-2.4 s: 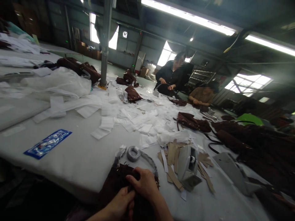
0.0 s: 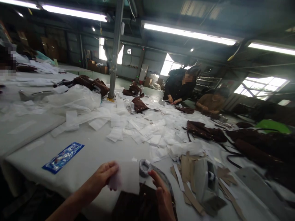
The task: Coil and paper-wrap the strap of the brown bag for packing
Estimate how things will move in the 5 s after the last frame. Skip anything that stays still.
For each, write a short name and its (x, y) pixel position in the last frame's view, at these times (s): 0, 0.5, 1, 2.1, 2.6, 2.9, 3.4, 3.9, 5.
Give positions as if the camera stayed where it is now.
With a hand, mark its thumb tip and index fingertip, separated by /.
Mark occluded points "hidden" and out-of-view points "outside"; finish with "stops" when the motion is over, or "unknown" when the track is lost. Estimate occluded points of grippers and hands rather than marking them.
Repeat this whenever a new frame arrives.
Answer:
brown suede bag: (141, 203) (147, 219) (147, 219) (146, 217) (147, 218) (146, 218) (145, 216) (144, 216) hidden
white wrapping paper sheet: (125, 177) outside outside (146, 216) (147, 217) outside (137, 217) (140, 216) hidden
left hand: (120, 163)/(122, 171) (146, 220)/outside outside (153, 215)/(151, 218) (151, 212)/outside (149, 210)/(148, 220) (142, 210)/(139, 211) outside/(143, 208) unknown
right hand: (157, 186)/(151, 171) outside (158, 216)/(147, 218) outside outside/(146, 220) (154, 215)/(147, 220) (144, 204)/(139, 208) (143, 202)/(144, 215) (235, 199)/(226, 200)

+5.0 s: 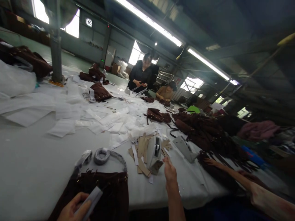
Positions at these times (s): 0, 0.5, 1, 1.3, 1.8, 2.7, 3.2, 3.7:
white wrapping paper sheet: hidden hidden (91, 202) (91, 200) (89, 202) (93, 195) (93, 193) (95, 197)
piece of clear tape: hidden (160, 156) (159, 164) (149, 172) (97, 189) hidden hidden hidden
right hand: (167, 156)/(163, 158) (161, 161)/(160, 162) (159, 164)/(156, 168) (148, 174)/(147, 177) (97, 188)/(98, 201) (103, 184)/(106, 184) (103, 186)/(107, 187) (91, 201)/(85, 210)

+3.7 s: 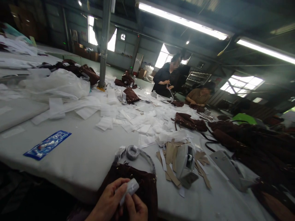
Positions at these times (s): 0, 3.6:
left hand: (128, 184)/(130, 181) (122, 199)/(122, 196)
right hand: (127, 193)/(121, 199) (125, 201)/(122, 210)

